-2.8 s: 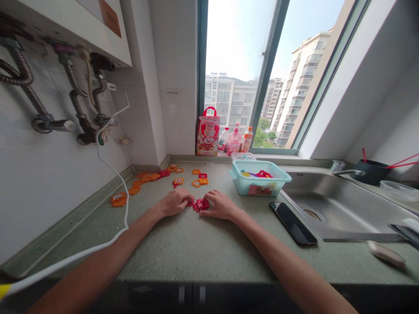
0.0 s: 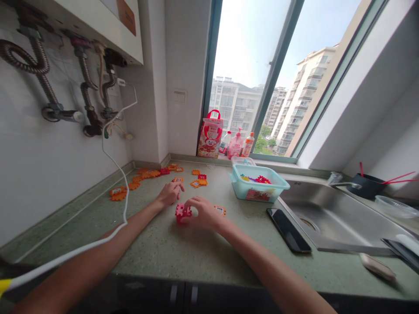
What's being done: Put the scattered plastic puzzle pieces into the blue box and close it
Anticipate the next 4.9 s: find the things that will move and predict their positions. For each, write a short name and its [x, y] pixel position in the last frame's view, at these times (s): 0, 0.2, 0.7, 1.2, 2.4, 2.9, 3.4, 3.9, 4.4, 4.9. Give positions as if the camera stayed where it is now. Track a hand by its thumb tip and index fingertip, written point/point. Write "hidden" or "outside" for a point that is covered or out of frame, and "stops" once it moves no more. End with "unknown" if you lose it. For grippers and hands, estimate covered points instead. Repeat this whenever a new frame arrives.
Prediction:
bunch of red puzzle pieces: [183, 213] [182, 218] [258, 169] hidden hidden hidden hidden hidden hidden hidden
red puzzle piece: hidden [172, 183] [176, 186] [180, 189] [197, 203] [237, 167] hidden hidden hidden hidden
red puzzle piece: [164, 172] [164, 172] [164, 172] [164, 172] [168, 172] [198, 192] [201, 199] [208, 190] [203, 202] [259, 163]
red puzzle piece: hidden hidden hidden hidden hidden [193, 194] [191, 195] [196, 201] [200, 204] [257, 164]
red puzzle piece: hidden hidden hidden hidden hidden [158, 173] [158, 173] [158, 173] [163, 177] [168, 180]
plain orange puzzle piece: hidden hidden hidden [186, 189] [174, 187] stops
left hand: [180, 187]/[184, 192] [173, 183]/[175, 184] [177, 188]/[180, 181] [182, 194]/[183, 191] [171, 178]/[167, 174] [192, 201]/[195, 194] [191, 195]/[194, 185] [193, 195]/[194, 197] [172, 178]/[173, 177] [169, 181]/[170, 182]
right hand: [183, 220]/[186, 212] [182, 229]/[183, 219] [255, 169]/[258, 166] [226, 184]/[222, 181] [200, 209]/[199, 207] [239, 174]/[236, 168] [204, 202]/[199, 196] [210, 195]/[206, 185] [202, 208]/[201, 205] [254, 170]/[255, 164]

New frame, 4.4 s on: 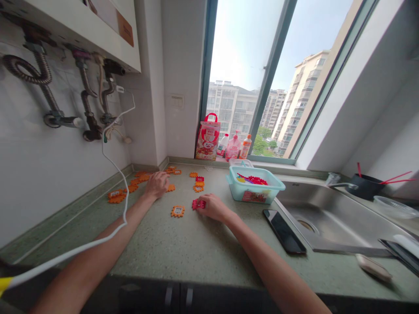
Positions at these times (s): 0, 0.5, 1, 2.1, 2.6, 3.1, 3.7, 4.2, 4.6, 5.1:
red puzzle piece: [198, 204] [253, 165] hidden hidden hidden hidden hidden hidden hidden hidden
red puzzle piece: [196, 206] [251, 166] hidden hidden hidden hidden hidden hidden hidden hidden
red puzzle piece: [160, 180] [165, 183] [168, 182] [189, 179] [197, 200] [197, 203] [268, 166] hidden hidden hidden
red puzzle piece: [200, 179] [200, 179] [200, 179] [208, 202] [212, 187] [204, 202] [270, 164] hidden hidden hidden
orange puzzle piece with picture: [215, 213] [215, 213] [215, 213] [215, 213] [215, 213] [215, 213] [215, 213] [215, 213] [213, 209] [210, 206]
bunch of orange puzzle pieces: [121, 194] [121, 194] [121, 194] [121, 194] [121, 194] [121, 194] [121, 194] [121, 194] [124, 191] [188, 194]
left hand: [169, 181]/[170, 179] [167, 184]/[168, 185] [168, 185]/[172, 179] [186, 185]/[188, 182] [188, 202]/[195, 200] [186, 195]/[192, 186] [187, 195]/[194, 189] [175, 187]/[176, 180] [148, 186]/[146, 181] [188, 206]/[188, 192]
right hand: [198, 210]/[197, 207] [249, 172]/[249, 166] [222, 186]/[216, 185] [205, 206]/[204, 202] [208, 190]/[210, 184] [199, 207]/[202, 202] [266, 170]/[270, 166] [216, 193]/[213, 188] [207, 208]/[210, 191] [204, 213]/[204, 199]

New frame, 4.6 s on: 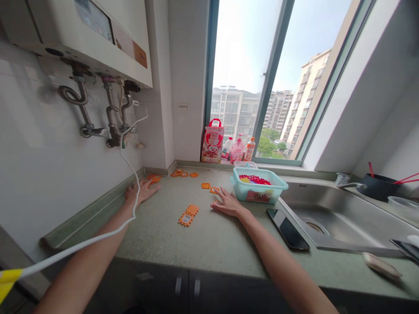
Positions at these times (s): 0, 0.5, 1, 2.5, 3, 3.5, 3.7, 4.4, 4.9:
orange puzzle piece with picture: [218, 208] [216, 205] [222, 190] [220, 196] [214, 198] [209, 196] [215, 199] [214, 196] [209, 204]
orange puzzle piece with picture: [214, 190] [214, 190] [214, 190] [205, 195] [205, 196] [202, 195] [207, 197] [207, 195] [202, 202]
bunch of orange puzzle pieces: [139, 191] [195, 193] [208, 194] [199, 194] [199, 195] [192, 199] [189, 200] [202, 205] [194, 205]
left hand: [160, 186]/[157, 183] [195, 205]/[196, 192] [206, 204]/[208, 194] [202, 207]/[208, 197] [194, 194]/[195, 196] [188, 189]/[186, 190] [183, 192]/[180, 194] [196, 196]/[198, 198] [193, 195]/[194, 195]
right hand: [213, 207]/[216, 191] [211, 211]/[211, 199] [219, 193]/[218, 186] [218, 200]/[218, 195] [214, 203]/[213, 199] [210, 202]/[209, 197] [217, 205]/[216, 199] [213, 201]/[215, 197] [208, 210]/[208, 203]

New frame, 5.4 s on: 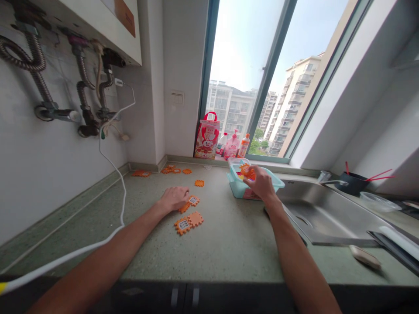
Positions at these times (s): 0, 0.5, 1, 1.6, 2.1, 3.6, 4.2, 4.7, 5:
orange puzzle piece with picture: [183, 226] [183, 226] [183, 226] [183, 226] [183, 226] [205, 179] [211, 192] hidden hidden
plain orange puzzle piece: [195, 220] [195, 220] [195, 220] [195, 220] [195, 220] [203, 177] [208, 190] hidden hidden
plain orange puzzle piece: [199, 183] [199, 183] [199, 183] [199, 183] [199, 183] [199, 183] [207, 194] hidden hidden
bunch of orange puzzle pieces: [190, 203] [193, 204] [204, 201] [229, 178] hidden hidden hidden hidden hidden
orange puzzle piece: [144, 174] [144, 174] [144, 174] [144, 174] [144, 174] [146, 174] [176, 192] [186, 203] [190, 207]
orange puzzle piece with picture: [137, 174] [137, 174] [137, 174] [137, 174] [137, 174] [137, 174] [137, 174] [137, 174] [145, 178]
left hand: [187, 194]/[188, 194] [186, 193]/[189, 187] [191, 196]/[198, 189] [189, 192]/[195, 188] [186, 193]/[190, 190] [159, 181]/[154, 179] [172, 201]/[178, 195] [183, 208]/[187, 195] [159, 182]/[157, 174]
right hand: [245, 177]/[247, 171] [205, 200]/[198, 196] [205, 201]/[204, 195] [228, 184]/[227, 179] [199, 214]/[193, 206] [203, 182]/[202, 178] [210, 195]/[206, 190] [228, 181]/[224, 177] [191, 212]/[190, 210]

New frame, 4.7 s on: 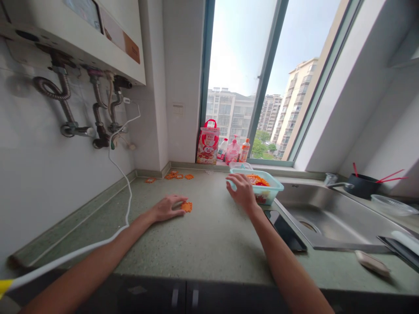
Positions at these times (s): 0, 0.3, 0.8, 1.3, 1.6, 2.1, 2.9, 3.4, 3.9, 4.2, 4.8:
orange puzzle piece: [187, 207] [190, 210] [247, 178] hidden hidden hidden hidden hidden hidden hidden hidden
orange puzzle piece with picture: [149, 181] [154, 184] [158, 188] [194, 216] [194, 216] [194, 216] [194, 216] [194, 216] [194, 216] [187, 216] [199, 202]
bunch of orange puzzle pieces: [174, 175] [174, 175] [174, 175] [177, 175] [185, 176] [202, 200] [207, 198] [211, 202] [242, 180] hidden hidden
orange puzzle frame piece: hidden hidden hidden hidden hidden hidden hidden [197, 204] [199, 203] [195, 198] [190, 197]
left hand: [185, 211]/[188, 200] [163, 188]/[162, 180] [167, 192]/[166, 189] [183, 182]/[181, 175] [192, 177]/[187, 174] [198, 204]/[202, 196] [197, 214]/[202, 203] [196, 212]/[199, 206] [190, 205]/[200, 205] [191, 204]/[197, 200] [192, 200]/[198, 191]
right hand: [226, 185]/[223, 182] [192, 216]/[191, 214] [238, 179]/[234, 177] [190, 220]/[189, 213] [193, 213]/[192, 200] [201, 208]/[199, 196] [214, 200]/[213, 195] [210, 207]/[210, 201] [238, 180]/[238, 178] [190, 220]/[188, 214] [200, 201]/[201, 197]

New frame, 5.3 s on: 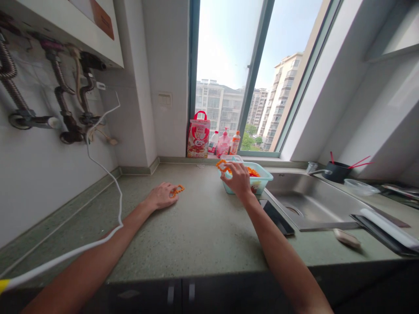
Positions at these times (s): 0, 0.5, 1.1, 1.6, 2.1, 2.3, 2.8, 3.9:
light blue plastic box: [252, 181] [252, 181] [252, 181] [252, 181] [252, 181] [252, 181] [233, 183] [194, 194]
translucent box lid: [232, 158] [232, 158] [232, 158] [232, 158] [232, 158] [232, 158] [232, 158] [219, 158]
smartphone: [278, 217] [278, 217] [278, 217] [276, 201] [275, 204] [275, 205] [271, 209] [268, 217]
orange puzzle frame piece: [177, 190] [189, 199] [232, 165] hidden hidden hidden hidden hidden
orange puzzle frame piece: [176, 192] [189, 201] [180, 201] [200, 191] hidden hidden hidden hidden
left hand: [177, 197]/[178, 190] [184, 205]/[190, 199] [175, 205]/[175, 198] [193, 200]/[196, 190] [239, 167]/[232, 161] [228, 170]/[221, 171] [210, 174]/[205, 176] [168, 183]/[171, 192]
right hand: [224, 174]/[223, 168] [216, 182]/[213, 174] [230, 170]/[230, 163] [272, 189]/[272, 184] [269, 216]/[272, 203] [268, 215]/[271, 203] [268, 215]/[270, 205] [227, 156]/[226, 155]

